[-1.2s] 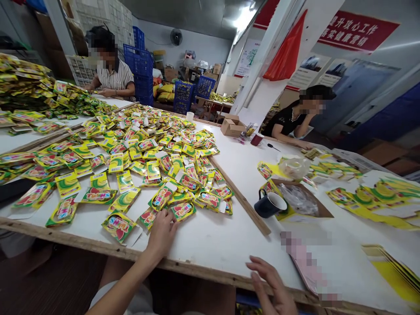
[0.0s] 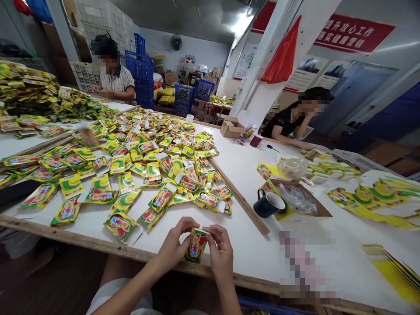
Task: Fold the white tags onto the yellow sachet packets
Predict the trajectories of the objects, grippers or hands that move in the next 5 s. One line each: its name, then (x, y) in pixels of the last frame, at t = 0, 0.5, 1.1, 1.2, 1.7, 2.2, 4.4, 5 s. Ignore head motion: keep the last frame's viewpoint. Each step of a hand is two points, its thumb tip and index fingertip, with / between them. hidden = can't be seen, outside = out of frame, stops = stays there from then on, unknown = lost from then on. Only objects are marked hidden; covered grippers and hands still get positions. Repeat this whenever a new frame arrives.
yellow sachet packet: (150, 218) (150, 218) (150, 218) (150, 218) (150, 218) hidden (169, 219) (188, 241)
left hand: (194, 234)/(199, 226) (195, 227)/(197, 228) (195, 226)/(196, 229) (195, 225)/(197, 229) (194, 234)/(198, 231) (168, 198)/(165, 185) (162, 227)/(170, 209) (183, 233)/(185, 220)
right hand: (208, 232)/(205, 228) (202, 228)/(199, 229) (202, 230)/(200, 230) (202, 229)/(200, 230) (204, 235)/(200, 234) (248, 272)/(248, 273) (254, 276)/(253, 275) (192, 237)/(198, 225)

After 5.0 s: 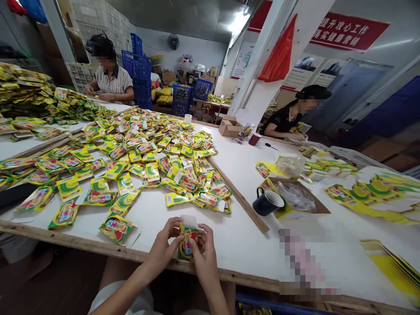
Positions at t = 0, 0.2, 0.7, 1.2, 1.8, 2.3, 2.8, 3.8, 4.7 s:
yellow sachet packet: (117, 229) (117, 229) (117, 229) (117, 229) (117, 229) (119, 233) (181, 245) (180, 241) hidden
yellow sachet packet: (123, 203) (123, 203) (123, 203) (123, 203) (123, 203) (123, 203) (123, 203) (123, 203) (147, 210)
left hand: (183, 234)/(184, 221) (188, 237)/(192, 229) (188, 235)/(190, 224) (190, 232)/(194, 230) (189, 236)/(194, 231) (116, 233)/(134, 218) (181, 234)/(181, 227) (184, 222)/(185, 222) (145, 219)/(144, 207)
right hand: (192, 238)/(198, 226) (199, 236)/(194, 228) (202, 233)/(202, 224) (197, 233)/(195, 230) (197, 235)/(194, 234) (239, 264)/(237, 264) (192, 236)/(192, 229) (188, 222)/(188, 223) unknown

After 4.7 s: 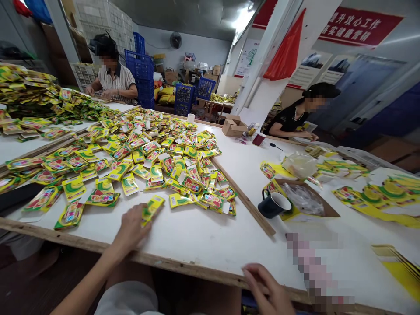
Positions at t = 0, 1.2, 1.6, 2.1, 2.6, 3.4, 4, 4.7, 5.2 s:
yellow sachet packet: (152, 211) (185, 244) (185, 243) (183, 248) hidden hidden hidden hidden hidden
yellow sachet packet: (181, 200) (181, 200) (181, 200) (181, 200) (184, 204) (191, 243) (184, 246) (184, 245) hidden
yellow sachet packet: hidden hidden hidden hidden (147, 204) (147, 204) (147, 204) (147, 204) (164, 210)
left hand: (150, 220)/(149, 208) (181, 233)/(184, 224) (186, 227)/(187, 226) (185, 233)/(190, 232) (183, 212)/(184, 199) (189, 238)/(192, 221) (185, 230)/(189, 230) (184, 229)/(188, 228) (166, 216)/(162, 199)

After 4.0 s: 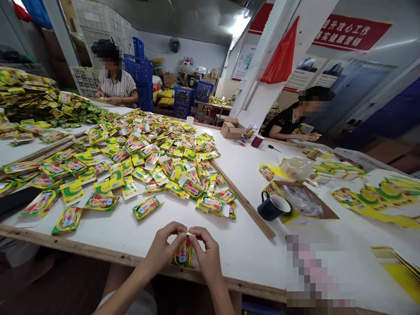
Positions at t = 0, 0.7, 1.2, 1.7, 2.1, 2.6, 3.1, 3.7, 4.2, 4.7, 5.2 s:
yellow sachet packet: (146, 207) (146, 207) (163, 214) (186, 248) (184, 249) (185, 248) (185, 250) hidden hidden hidden hidden
yellow sachet packet: (211, 205) (211, 205) (211, 205) (211, 205) (211, 205) (211, 205) (211, 205) (210, 205) (183, 244) (179, 247) (179, 247)
left hand: (185, 234)/(188, 234) (183, 233)/(187, 231) (165, 219)/(161, 203) (186, 242)/(185, 226) (184, 233)/(186, 226) (187, 231)/(188, 229) (183, 237)/(186, 229) (180, 232)/(182, 231) (184, 238)/(183, 221) (180, 232)/(181, 227) (181, 229)/(182, 228)

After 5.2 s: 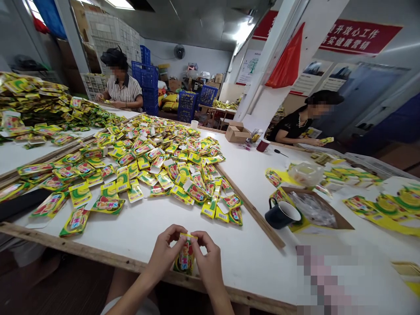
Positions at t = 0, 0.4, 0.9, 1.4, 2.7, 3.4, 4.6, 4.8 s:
yellow sachet packet: (231, 201) (231, 201) (231, 201) (229, 209) (204, 263) (249, 291) hidden hidden
yellow sachet packet: (222, 214) (222, 214) (222, 214) (219, 221) (175, 242) (183, 235) (187, 257) (187, 256)
left hand: (186, 236)/(187, 235) (186, 240)/(188, 240) (187, 243)/(189, 240) (185, 243)/(187, 236) (202, 243)/(205, 243) (190, 241)/(186, 223) (189, 239)/(192, 238) (189, 235)/(190, 234)
right hand: (192, 237)/(190, 237) (191, 241)/(188, 239) (243, 240)/(237, 232) (231, 216)/(226, 206) (210, 244)/(207, 243) (247, 267)/(245, 268) (197, 241)/(193, 238) (196, 237)/(195, 237)

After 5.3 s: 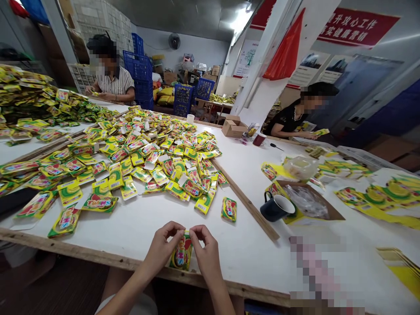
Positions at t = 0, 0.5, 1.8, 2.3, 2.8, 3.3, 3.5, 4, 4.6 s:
yellow sachet packet: (229, 209) (229, 209) (188, 253) (188, 254) (187, 256) hidden hidden hidden hidden
yellow sachet packet: hidden hidden (171, 200) (171, 200) (171, 200) (175, 202) (180, 233) (190, 250) (185, 252)
left hand: (184, 231)/(185, 232) (183, 233)/(185, 232) (187, 240)/(192, 232) (190, 235)/(191, 234) (187, 241)/(191, 242) (181, 207)/(183, 195) (188, 221)/(190, 218) (191, 240)/(190, 227) (188, 237)/(190, 230)
right hand: (190, 231)/(189, 234) (252, 254)/(252, 253) (197, 237)/(194, 235) (194, 234)/(193, 234) (193, 241)/(190, 239) (240, 276)/(242, 286) (211, 249)/(211, 245) (201, 241)/(203, 232) (195, 236)/(194, 230)

